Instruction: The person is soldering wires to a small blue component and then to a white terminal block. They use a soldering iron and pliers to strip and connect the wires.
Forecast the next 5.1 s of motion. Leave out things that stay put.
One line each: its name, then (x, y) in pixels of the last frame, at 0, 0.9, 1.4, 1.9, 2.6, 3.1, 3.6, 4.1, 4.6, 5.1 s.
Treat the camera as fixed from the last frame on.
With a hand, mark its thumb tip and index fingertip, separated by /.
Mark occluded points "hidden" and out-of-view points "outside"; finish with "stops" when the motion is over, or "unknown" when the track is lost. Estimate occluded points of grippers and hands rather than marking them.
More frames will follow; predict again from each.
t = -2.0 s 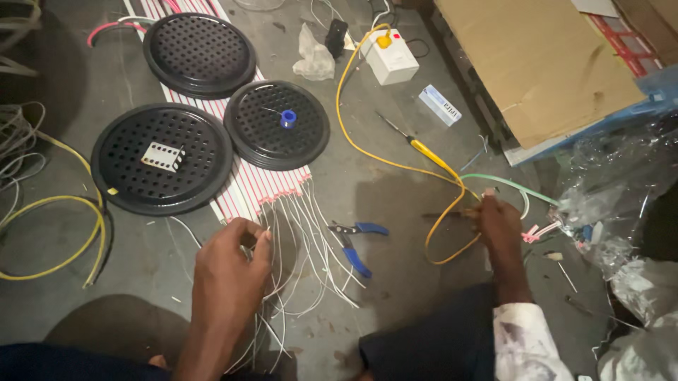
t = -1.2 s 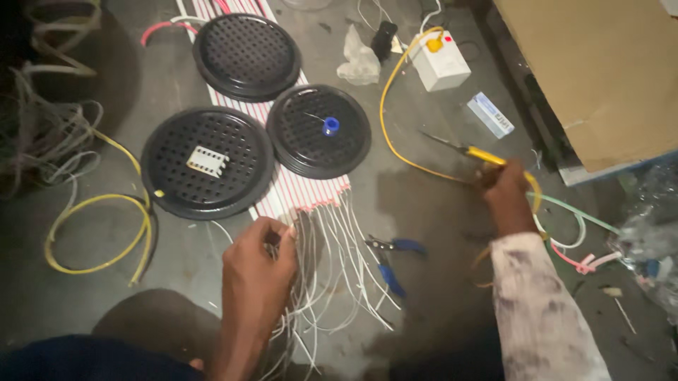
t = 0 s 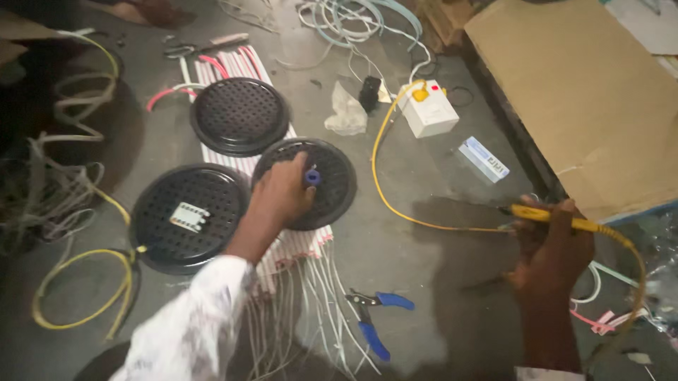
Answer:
yellow soldering iron: (532, 214) (519, 234) (482, 230) (464, 231) (444, 231) (437, 231) (437, 231) (434, 228) (443, 230) (470, 258)
small blue solder spool: (312, 178) (371, 216) stops
short white lead wire: hidden (228, 315) (228, 315) (195, 351) (148, 324) (155, 323) (155, 324) (155, 327) outside outside
left hand: (310, 188)/(302, 161) (362, 241)/(336, 243) (212, 355)/(207, 338) (143, 323)/(136, 320) (211, 324)/(209, 323) (217, 322)/(216, 321) (219, 323)/(217, 323) (221, 326)/(217, 324) (179, 331)/(175, 328) outside
right hand: (572, 200)/(557, 202) (549, 223)/(527, 225) (499, 204)/(493, 220) unknown

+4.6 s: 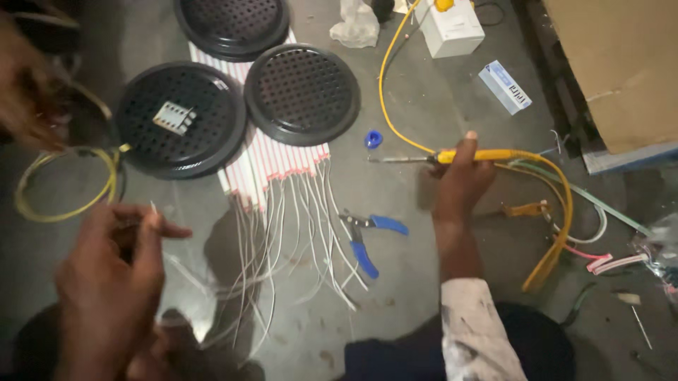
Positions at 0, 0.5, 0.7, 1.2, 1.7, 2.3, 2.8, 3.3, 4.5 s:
yellow soldering iron: (450, 157) (475, 181) (467, 166) (457, 159) (446, 146) (296, 68) (264, 66) (266, 92) (229, 114)
short white lead wire: (196, 282) (98, 312) (95, 355) outside outside (130, 332) (110, 317) (179, 243) (181, 240)
left hand: (159, 221)/(156, 218) outside outside (83, 349)/(90, 347) (119, 331)/(125, 327) (154, 193)/(151, 192) (189, 169)/(170, 171) (188, 161)/(171, 166) (194, 159)/(181, 165)
right hand: (473, 135)/(452, 150) (501, 153)/(476, 167) (498, 140)/(474, 155) (481, 133)/(463, 142) (477, 121)/(455, 129) (304, 19)/(302, 49) (269, 15)/(278, 44) (259, 54)/(273, 73) (229, 78)/(251, 88)

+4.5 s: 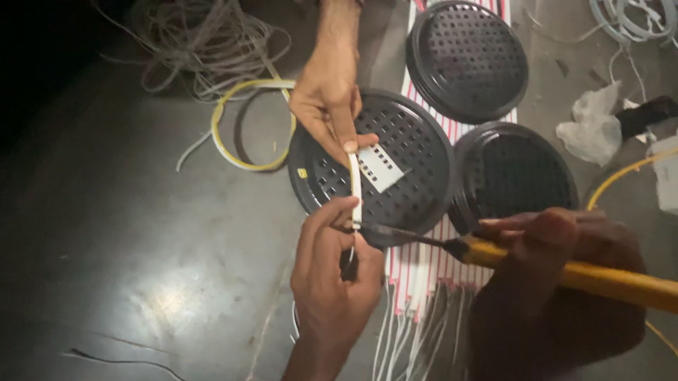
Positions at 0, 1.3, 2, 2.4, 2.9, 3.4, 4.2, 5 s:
yellow soldering iron: (493, 255) (475, 256) (469, 255) (480, 255) (496, 263) (474, 254) (470, 259) (497, 275)
right hand: (552, 232)/(539, 233) (524, 233)/(518, 242) (518, 232)/(513, 243) (530, 211)/(542, 231) (537, 215)/(549, 224) (522, 218)/(513, 239) (514, 218)/(514, 237) (540, 242)/(549, 221)

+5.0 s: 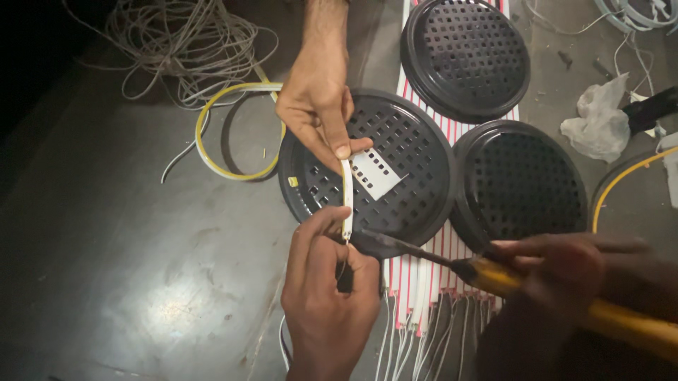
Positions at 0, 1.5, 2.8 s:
yellow soldering iron: (498, 279) (595, 282) outside
short white lead wire: (282, 339) (345, 276) (347, 231)
left hand: (356, 249)/(345, 256) (356, 253)/(346, 251) (346, 239)/(339, 242)
right hand: (542, 246)/(552, 223) (613, 250)/(591, 247) outside

